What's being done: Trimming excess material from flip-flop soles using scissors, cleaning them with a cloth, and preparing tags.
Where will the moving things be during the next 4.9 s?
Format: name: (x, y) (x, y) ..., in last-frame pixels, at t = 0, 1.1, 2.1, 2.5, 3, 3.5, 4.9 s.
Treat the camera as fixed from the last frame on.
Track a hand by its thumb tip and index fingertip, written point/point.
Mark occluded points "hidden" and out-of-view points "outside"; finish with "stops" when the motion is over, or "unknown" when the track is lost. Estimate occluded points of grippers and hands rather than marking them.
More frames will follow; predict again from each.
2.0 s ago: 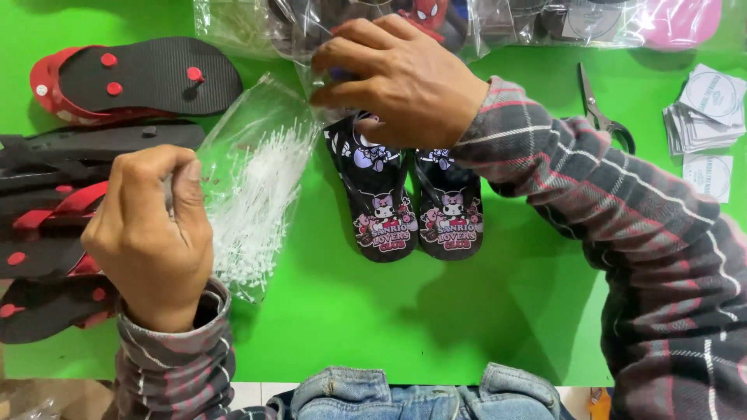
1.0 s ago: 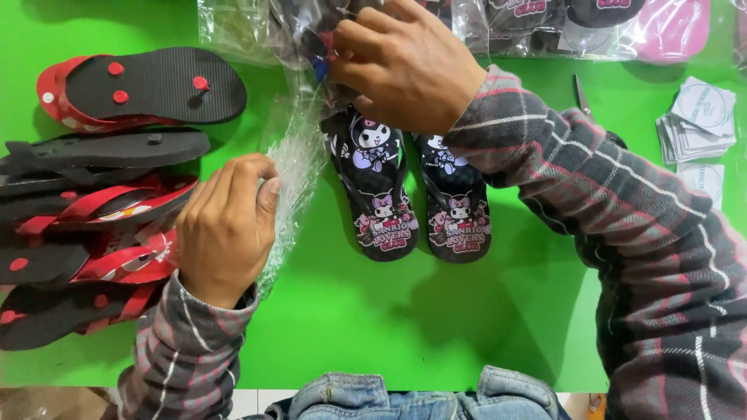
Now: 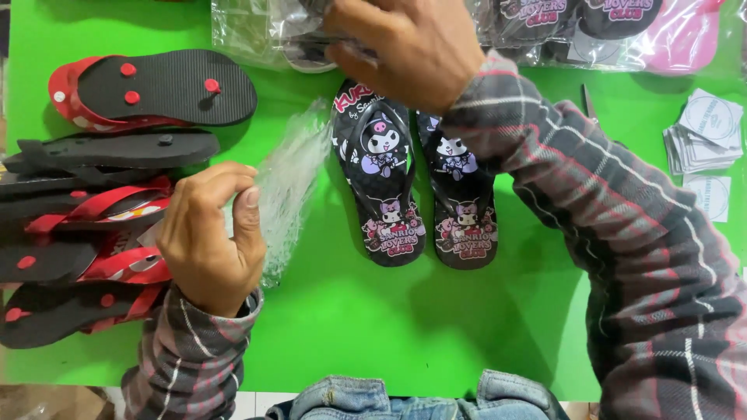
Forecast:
clear bag of white tag fasteners: (284, 196) (291, 173) (295, 173) (297, 172) (301, 161) (300, 161) (292, 151)
single white plastic tag fastener: hidden hidden hidden hidden hidden (366, 109) (567, 157)
left hand: (247, 191)/(245, 183) (342, 194)/(274, 142) (328, 184)/(281, 144) (329, 183)/(283, 143) (310, 181)/(302, 155) (306, 186)/(292, 179) (548, 166)/(555, 153)
right hand: (324, 57)/(335, 50) (322, 130)/(288, 87) (329, 113)/(330, 125) (349, 108)/(326, 105) (394, 91)/(364, 87) (391, 73)/(388, 94) (592, 141)/(561, 166)

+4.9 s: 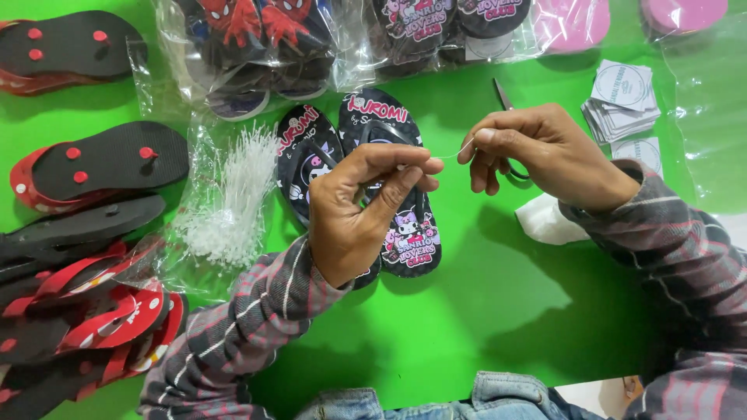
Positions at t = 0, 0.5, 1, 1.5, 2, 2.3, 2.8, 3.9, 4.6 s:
single white plastic tag fastener: (448, 156) (453, 113) (449, 187) (457, 206) (466, 176) (474, 178) (472, 183) (473, 199) (479, 195)
black-handled scissors: (510, 120) (516, 129) (504, 126) (472, 166) (476, 167) (478, 163) (478, 166) (476, 178) (477, 175)
left hand: (417, 172)/(423, 157) (408, 119)/(416, 108) (419, 131)/(404, 109) (432, 149)/(427, 142) (432, 151)/(432, 146) (425, 144)/(432, 140) (425, 144)/(429, 142) (434, 160)/(437, 156) (431, 157)/(435, 153)
right hand: (476, 135)/(461, 163) (534, 161)/(540, 124) (526, 159)/(511, 114) (488, 197)/(492, 156) (490, 189)/(494, 162) (493, 188)/(497, 159) (491, 189)/(496, 163) (491, 204)/(495, 174) (489, 202)/(494, 171)

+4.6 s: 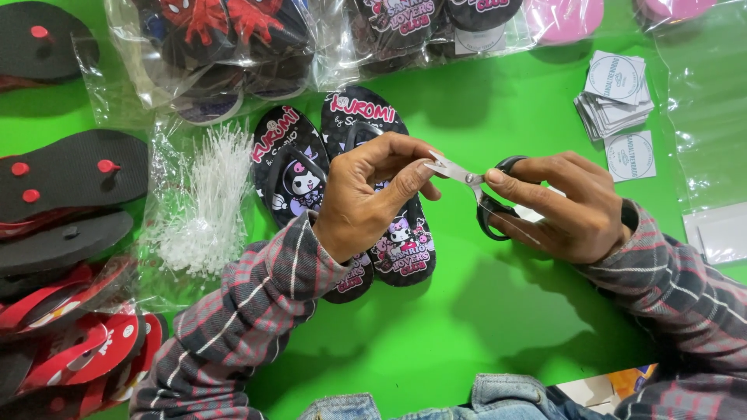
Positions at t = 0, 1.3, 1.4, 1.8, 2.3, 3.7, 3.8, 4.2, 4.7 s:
single white plastic tag fastener: (481, 208) (481, 206) (459, 203) (470, 219) (462, 220) (474, 231) (481, 218) (480, 215) (457, 241)
left hand: (429, 168)/(432, 162) (430, 166)/(435, 157) (428, 165)/(434, 157) (431, 170)/(432, 164) (430, 168)/(432, 165) (431, 174)/(431, 169) (431, 176)/(431, 170) (430, 176)/(428, 176) (435, 179)/(434, 180)
right hand: (488, 209)/(494, 178) (489, 206)/(493, 176) (487, 205)/(492, 177) (488, 209)/(490, 181) (492, 211)/(492, 182) (487, 227)/(487, 193) (483, 229)/(486, 194) (483, 225)/(484, 197) (487, 220)/(487, 191)

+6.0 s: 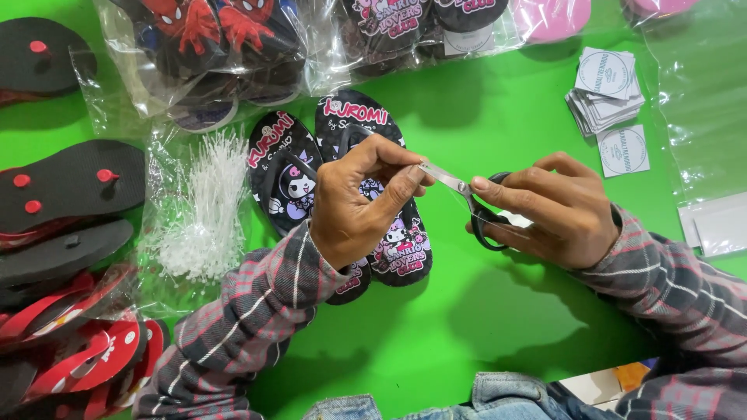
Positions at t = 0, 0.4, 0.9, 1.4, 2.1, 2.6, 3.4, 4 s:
single white plastic tag fastener: (473, 215) (477, 228) (464, 218) (472, 227) (486, 244) (488, 252) (472, 243) (481, 237)
black-handled scissors: (467, 190) (481, 192) (499, 182) (484, 195) (487, 183) (486, 182) (484, 192) (493, 177)
left hand: (418, 170)/(420, 167) (413, 174)/(416, 174) (440, 212)/(439, 213) (460, 222)/(460, 212) (463, 211)/(466, 199) (465, 216)/(468, 209) (459, 209)/(450, 208) (456, 199)/(460, 186)
right hand: (477, 218)/(479, 184) (477, 231)/(489, 177) (480, 231)/(487, 177) (470, 235)/(476, 189) (478, 231)/(477, 185) (477, 232)/(475, 187) (466, 230)/(476, 185) (479, 223)/(482, 181)

